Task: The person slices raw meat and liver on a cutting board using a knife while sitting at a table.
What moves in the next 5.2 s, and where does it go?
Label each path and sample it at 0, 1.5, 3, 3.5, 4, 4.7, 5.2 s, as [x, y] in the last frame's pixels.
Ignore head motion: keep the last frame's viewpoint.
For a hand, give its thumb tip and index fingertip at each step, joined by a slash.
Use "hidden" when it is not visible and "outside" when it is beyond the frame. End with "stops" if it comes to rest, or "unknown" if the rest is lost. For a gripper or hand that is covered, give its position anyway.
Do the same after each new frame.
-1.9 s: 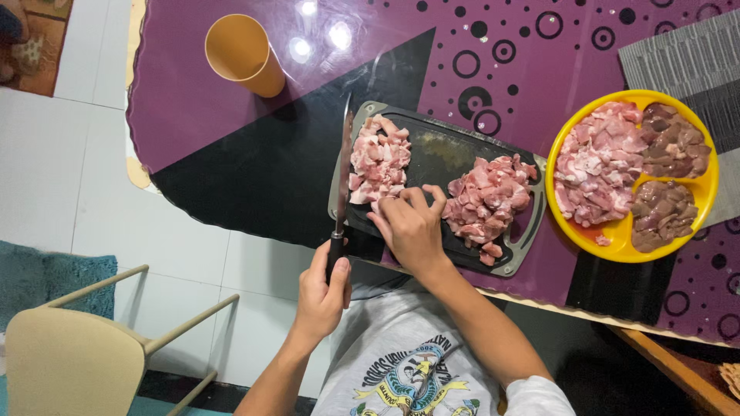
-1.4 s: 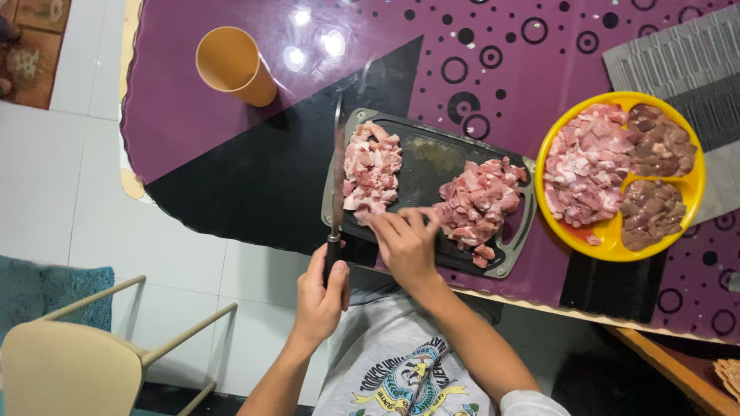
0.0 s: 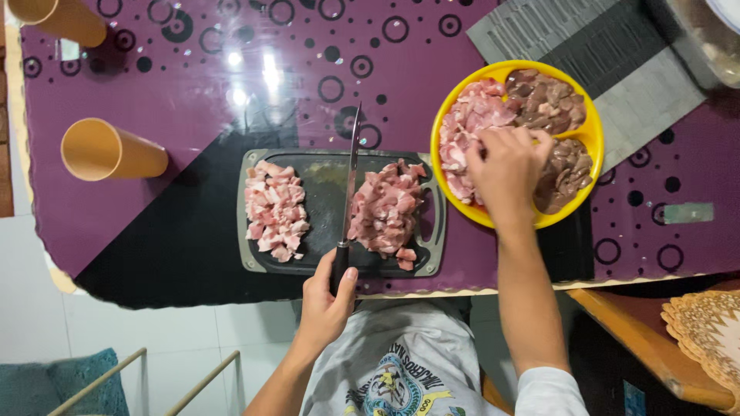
black-handled kitchen knife: [349, 196] [234, 243] [327, 215] [325, 217] [297, 226] [270, 231] [302, 246]
pink meat strip with white fat: hidden hidden hidden [479, 145] [376, 167] [305, 175] [326, 223]
left hand: [355, 271]/[351, 249] [261, 305]/[260, 286] [333, 286]/[331, 263] [331, 289]/[329, 266] [310, 297]/[308, 273] [287, 296]/[288, 276] [291, 298]/[288, 276]
right hand: [473, 141]/[477, 137] [287, 246]/[267, 233] [471, 163]/[475, 156] [491, 147]/[489, 141] [393, 174]/[380, 145] [319, 178]/[306, 153] [335, 250]/[329, 239]

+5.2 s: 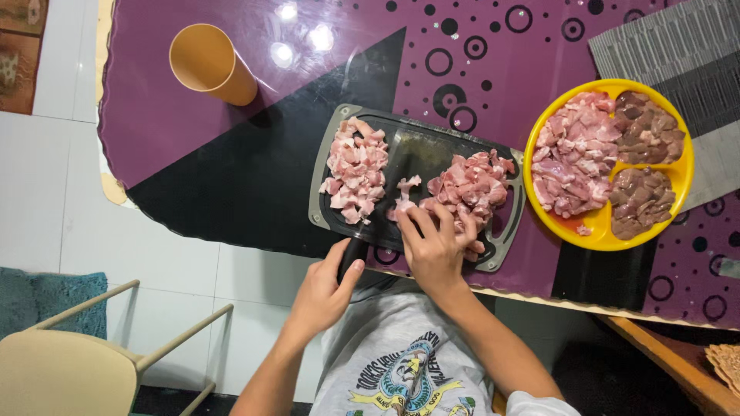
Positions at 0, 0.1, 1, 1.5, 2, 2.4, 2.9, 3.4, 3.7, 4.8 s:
black-handled kitchen knife: [379, 215] [383, 213] [382, 190] [391, 186] [405, 194] [407, 187] [411, 187] [411, 187] [390, 209] [364, 243]
left hand: [359, 263]/[355, 240] [362, 261]/[361, 240] [368, 244]/[364, 227] [375, 239]/[372, 225] [385, 246]/[383, 227] [388, 239]/[385, 222] [387, 243]/[385, 226] [384, 246]/[381, 226] [368, 263]/[371, 250] [331, 277]/[326, 295]
right hand: [404, 227]/[404, 214] [408, 234]/[405, 219] [420, 221]/[410, 204] [408, 233]/[403, 214] [415, 239]/[402, 218] [416, 240]/[403, 217] [414, 237]/[405, 215] [417, 235]/[405, 212] [416, 235]/[405, 213] [422, 219]/[414, 212]

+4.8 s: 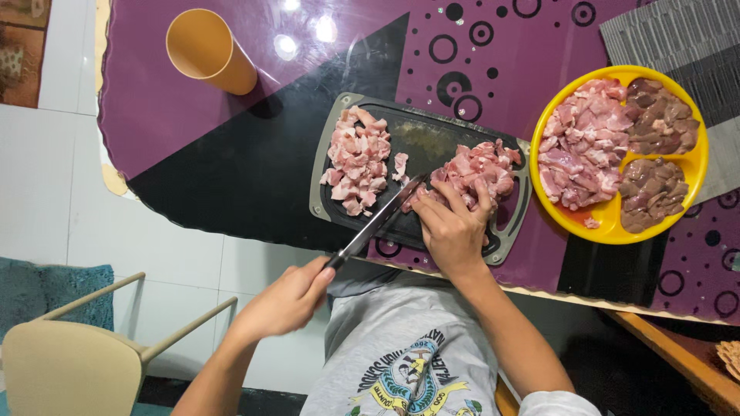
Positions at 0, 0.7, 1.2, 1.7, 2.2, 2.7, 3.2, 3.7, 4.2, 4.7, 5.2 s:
black-handled kitchen knife: [365, 235] [390, 221] [379, 229] [374, 193] [393, 209] [409, 196] [397, 196] [359, 181] [370, 189] stops
left hand: [332, 268]/[326, 287] [363, 262]/[349, 263] [351, 269]/[338, 270] [351, 244]/[347, 243] [365, 257]/[359, 258] [384, 240]/[372, 239] [368, 245]/[372, 250] [338, 246]/[350, 245] [346, 250]/[358, 249] [342, 254]/[352, 252] [350, 255]/[362, 252]
right hand: [425, 211]/[417, 204] [418, 210]/[416, 206] [419, 211]/[417, 206] [416, 213]/[413, 199] [414, 215]/[412, 204] [443, 239]/[447, 231] [511, 178]/[522, 179] [525, 204]/[541, 183] [511, 163]/[517, 159] [412, 174]/[399, 154] [398, 185]/[412, 180]

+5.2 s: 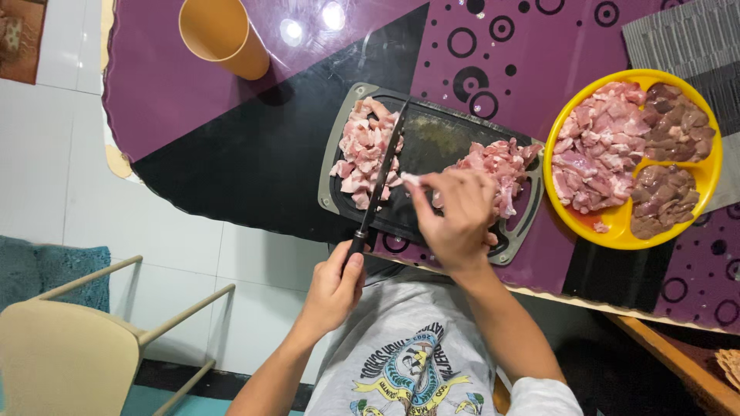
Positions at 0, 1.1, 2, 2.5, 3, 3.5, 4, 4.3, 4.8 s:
black-handled kitchen knife: [377, 191] [406, 212] [421, 190] [399, 177] [350, 158] [446, 184] [479, 172] [461, 165] [445, 161]
pink meat strip with white fat: [409, 179] [407, 196] [408, 189] hidden hidden hidden hidden hidden hidden
left hand: [358, 253]/[370, 251] [378, 261]/[378, 249] [392, 235]/[380, 231] [372, 223]/[366, 214] [330, 226]/[331, 208] [412, 243]/[414, 222] [449, 233]/[450, 217] [437, 229]/[441, 215] [421, 228]/[426, 215]
right hand: [411, 185]/[426, 180] [418, 226]/[418, 213] [420, 224]/[419, 212] [422, 232]/[425, 224] [371, 196]/[371, 183] [605, 212]/[619, 203] [622, 132]/[653, 119] [612, 131]/[631, 134] [533, 183]/[546, 176]

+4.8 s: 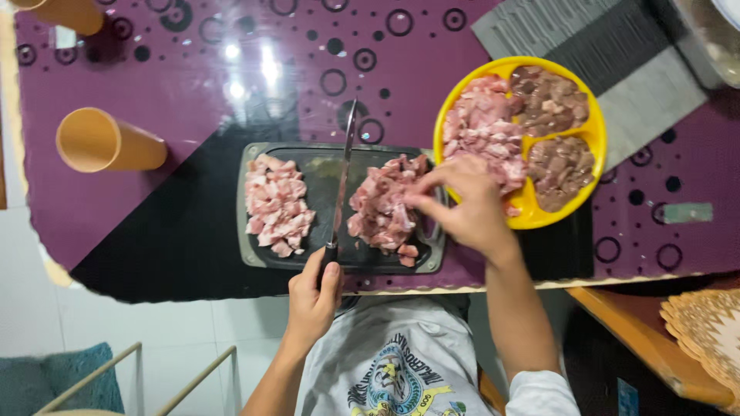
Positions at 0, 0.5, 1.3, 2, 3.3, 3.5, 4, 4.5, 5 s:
black-handled kitchen knife: [341, 194] [322, 200] [347, 190] [326, 191] [349, 186] [343, 187] [337, 192] [344, 189] [345, 190]
left hand: [333, 264]/[339, 249] [319, 270]/[324, 253] [341, 249]/[351, 245] [324, 254]/[334, 244] [341, 253]/[349, 243] [336, 256]/[344, 245] [331, 259]/[339, 246] [336, 257]/[343, 244] [338, 258]/[348, 247]
right hand: [412, 198]/[422, 189] [407, 201]/[411, 191] [483, 126]/[492, 106] [425, 176]/[421, 164] [525, 156]/[531, 145] [503, 166]/[502, 153] [437, 188]/[430, 177] [521, 152]/[523, 139] [509, 171]/[516, 163]

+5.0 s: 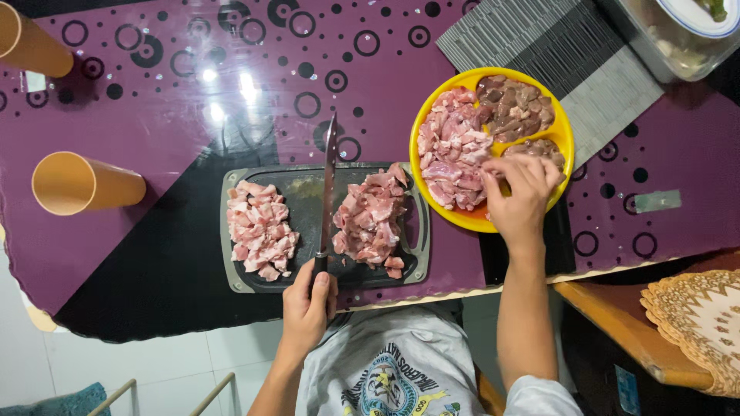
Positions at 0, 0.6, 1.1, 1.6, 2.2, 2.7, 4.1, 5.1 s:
black-handled kitchen knife: [326, 206] [317, 215] [332, 218] [314, 224] [286, 244] [297, 253] [324, 256] [325, 228]
marbled pink and white meat piece: hidden hidden [488, 157] [409, 216] [316, 229] [305, 240] [314, 257] [317, 222]
left hand: [325, 274]/[334, 261] [317, 285]/[325, 268] [328, 286]/[336, 271] [313, 298]/[320, 281] [291, 312]/[298, 292] [300, 316]/[307, 297] [313, 313]/[311, 298] [314, 280]/[304, 285]
right hand: [483, 173]/[489, 166] [475, 166]/[488, 159] [482, 162]/[487, 152] [424, 220]/[420, 207] [343, 217]/[342, 197] [318, 242]/[314, 236] [332, 270]/[330, 260] [329, 271]/[323, 261]

